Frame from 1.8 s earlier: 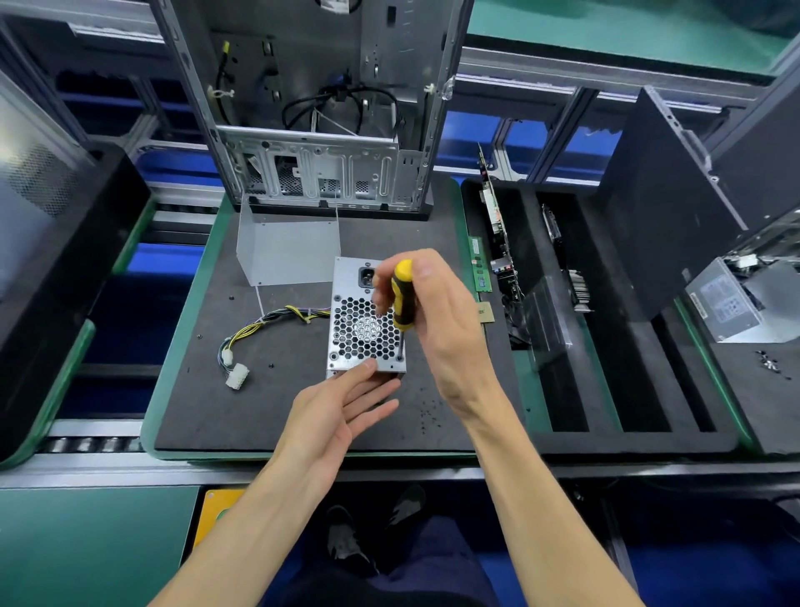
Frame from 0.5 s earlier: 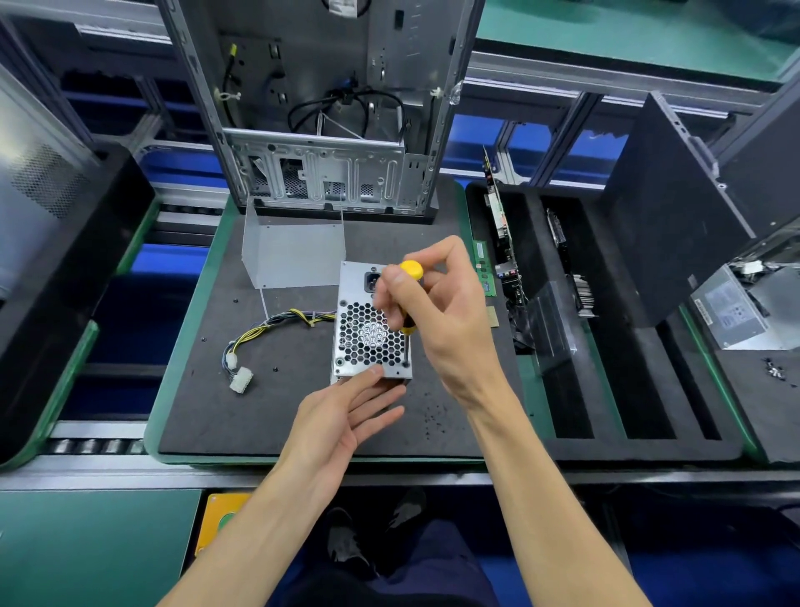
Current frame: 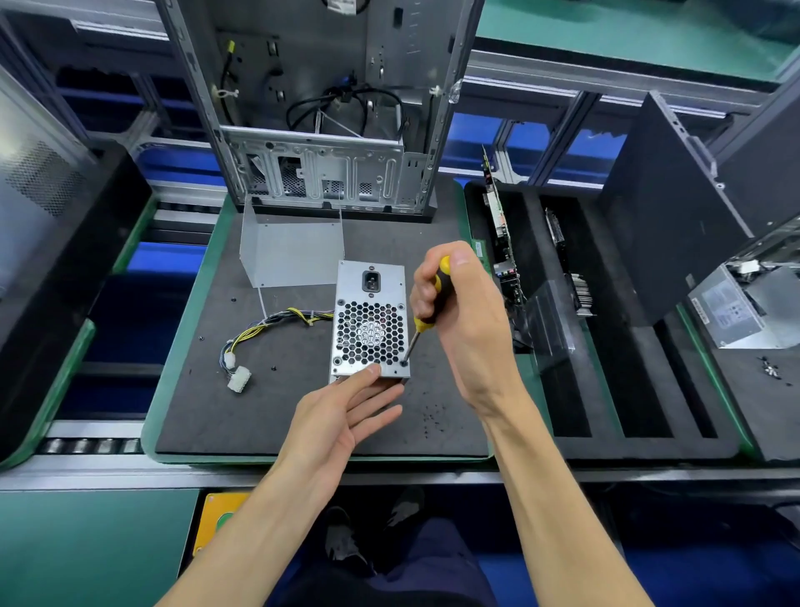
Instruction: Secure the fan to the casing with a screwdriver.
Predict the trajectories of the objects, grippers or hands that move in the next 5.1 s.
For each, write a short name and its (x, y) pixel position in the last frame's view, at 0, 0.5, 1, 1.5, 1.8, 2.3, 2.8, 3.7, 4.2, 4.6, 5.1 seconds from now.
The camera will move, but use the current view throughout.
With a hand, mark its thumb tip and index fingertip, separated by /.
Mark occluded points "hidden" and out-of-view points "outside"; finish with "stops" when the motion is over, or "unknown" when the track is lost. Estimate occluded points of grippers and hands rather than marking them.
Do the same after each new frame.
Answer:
yellow and black screwdriver: (431, 310) (425, 324) (424, 317) (429, 317) (490, 288) (535, 280) (539, 267) (522, 247) (491, 254) (460, 273) (491, 277)
small black screw: hidden hidden hidden hidden hidden hidden hidden (474, 234) (422, 254) (381, 282) (403, 302)
left hand: (379, 370)/(385, 372) (381, 370)/(389, 372) (375, 372)/(382, 373) (380, 369)/(385, 375) (420, 407)/(394, 436) (454, 260)/(456, 262) (435, 286)/(435, 283) (471, 236)/(472, 236) (414, 256)/(422, 255) (371, 286)/(377, 281) (342, 307)/(317, 308)
right hand: (445, 254)/(420, 279) (413, 282)/(401, 303) (423, 273)/(417, 298) (438, 270)/(417, 294) (517, 244)/(530, 248) (556, 266)/(574, 279) (561, 253)/(572, 264) (549, 234)/(562, 247) (525, 239)/(541, 255) (501, 255)/(514, 275) (566, 240)/(549, 251)

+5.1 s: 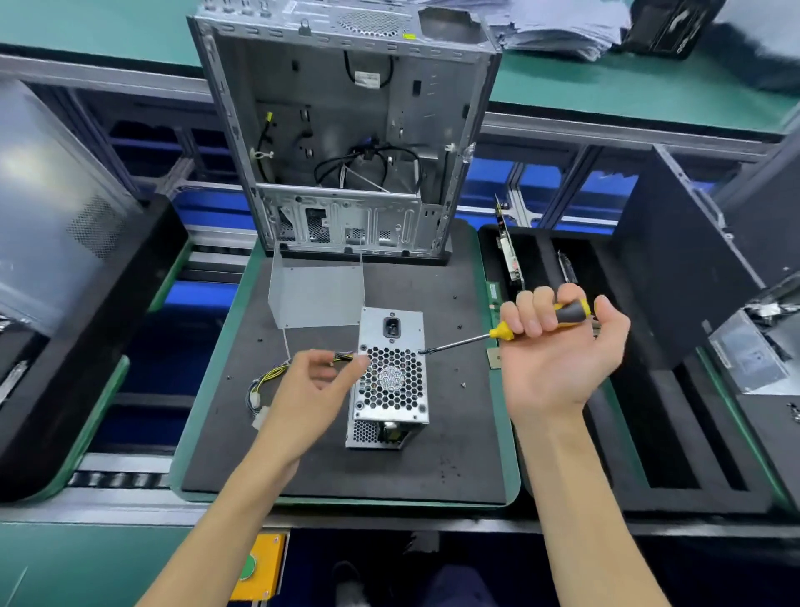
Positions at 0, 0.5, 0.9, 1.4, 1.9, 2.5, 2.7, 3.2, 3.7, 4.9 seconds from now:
yellow and black screwdriver: (505, 330) (469, 309) (453, 307) (433, 301) (430, 297) (428, 302) (431, 307) (428, 302) (429, 302) (422, 308)
left hand: (365, 355)/(340, 353) (379, 384)/(373, 369) stops
right hand: (576, 297)/(560, 308) (500, 263)/(486, 282) (472, 259)/(459, 278) (437, 253)/(431, 264) (428, 244)/(416, 250) (428, 252)/(412, 254) (432, 251)/(427, 255) (427, 256)/(414, 259) (437, 255)/(411, 245) (408, 267)/(425, 266)

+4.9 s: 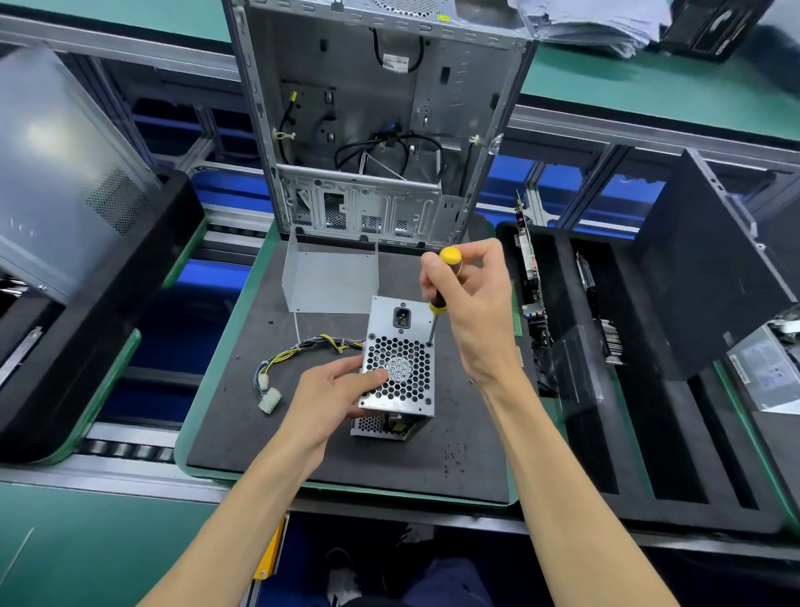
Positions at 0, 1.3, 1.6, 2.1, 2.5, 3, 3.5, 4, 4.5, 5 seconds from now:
yellow and black screwdriver: (440, 298) (443, 297) (442, 295) (445, 293) (561, 308) (574, 329) (575, 311) (530, 315) (497, 331) (478, 339)
small black screw: hidden hidden hidden hidden hidden hidden hidden (481, 316) (432, 346) (410, 358)
left hand: (386, 371)/(385, 357) (385, 373)/(384, 359) (385, 373)/(384, 358) (385, 371)/(374, 356) (442, 302)/(447, 301) (473, 319)/(472, 313) (522, 295)/(524, 296) (470, 323)/(478, 316) (420, 351)/(428, 346) (398, 360)/(407, 355)
right hand: (429, 255)/(446, 255) (460, 245)/(415, 248) (454, 251)/(427, 256) (453, 254)/(431, 263) (615, 270)/(606, 284) (611, 307)/(610, 319) (624, 293)/(613, 303) (589, 288)/(577, 307) (567, 294)/(550, 320) (554, 295)/(532, 326)

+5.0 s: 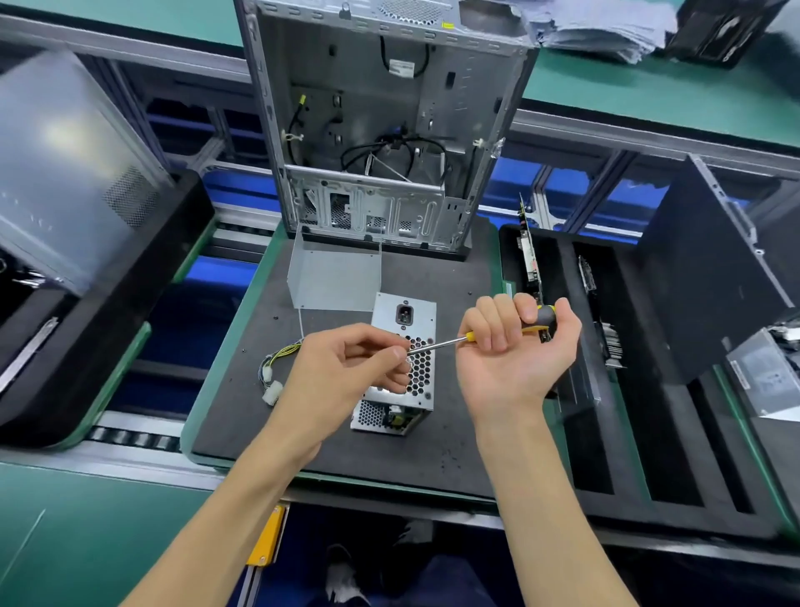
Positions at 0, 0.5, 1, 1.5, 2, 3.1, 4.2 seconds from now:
yellow and black screwdriver: (474, 337) (454, 329) (429, 327) (407, 330) (386, 329) (389, 325) (358, 331)
small black screw: (408, 353) (380, 352) (374, 375) (364, 379) (360, 379) (360, 381) (351, 389)
left hand: (395, 355)/(405, 350) (352, 344)/(361, 348) (370, 398)/(368, 383) (365, 398)/(367, 382) (369, 399)/(366, 382) (365, 399)/(365, 383) (357, 401)/(362, 387)
right hand: (548, 295)/(525, 324) (532, 280)/(503, 313) (466, 276)/(438, 322) (428, 284)/(406, 328) (387, 289)/(373, 332) (402, 281)/(368, 325) (360, 286)/(323, 288)

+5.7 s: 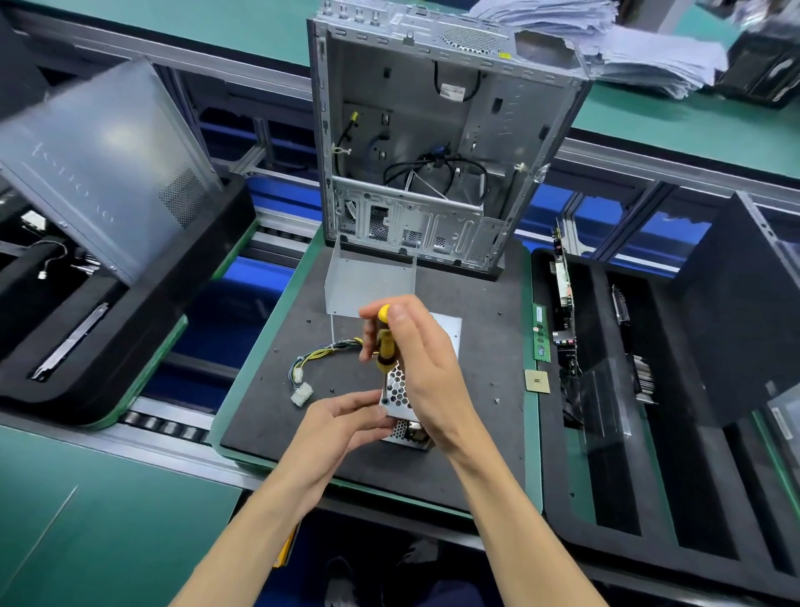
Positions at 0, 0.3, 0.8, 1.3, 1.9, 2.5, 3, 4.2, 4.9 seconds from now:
right hand: (386, 308)/(362, 316) (388, 305)/(358, 301) (397, 300)/(354, 298) (381, 315)/(367, 333) (380, 307)/(369, 327) (391, 302)/(353, 311) (398, 301)/(356, 295) (371, 315)/(377, 320) (399, 305)/(356, 316)

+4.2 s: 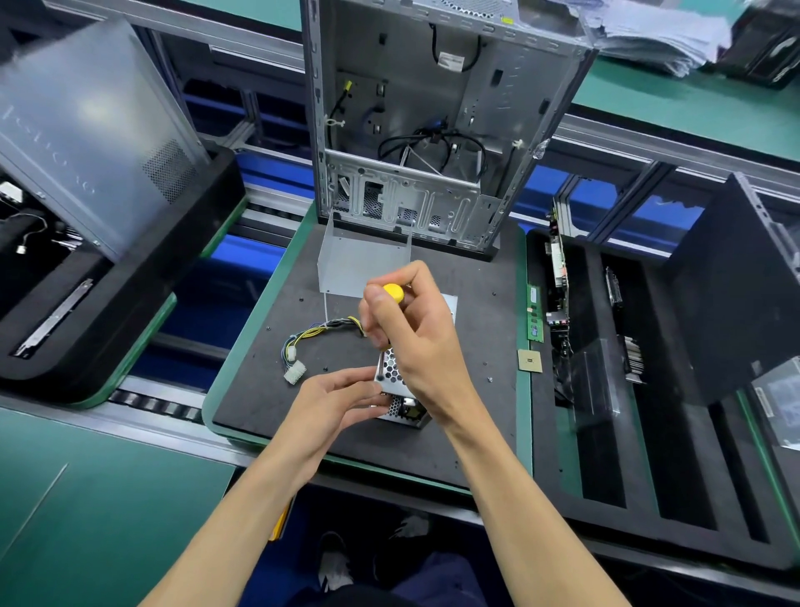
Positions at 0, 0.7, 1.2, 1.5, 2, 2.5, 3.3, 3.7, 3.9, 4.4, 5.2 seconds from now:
right hand: (367, 288)/(373, 293) (396, 279)/(351, 288) (385, 283)/(354, 291) (393, 280)/(360, 280) (359, 293)/(380, 293) (373, 288)/(361, 290) (389, 288)/(372, 315) (384, 294)/(365, 301) (381, 293)/(384, 301) (367, 310)/(382, 306) (380, 327)/(385, 318)

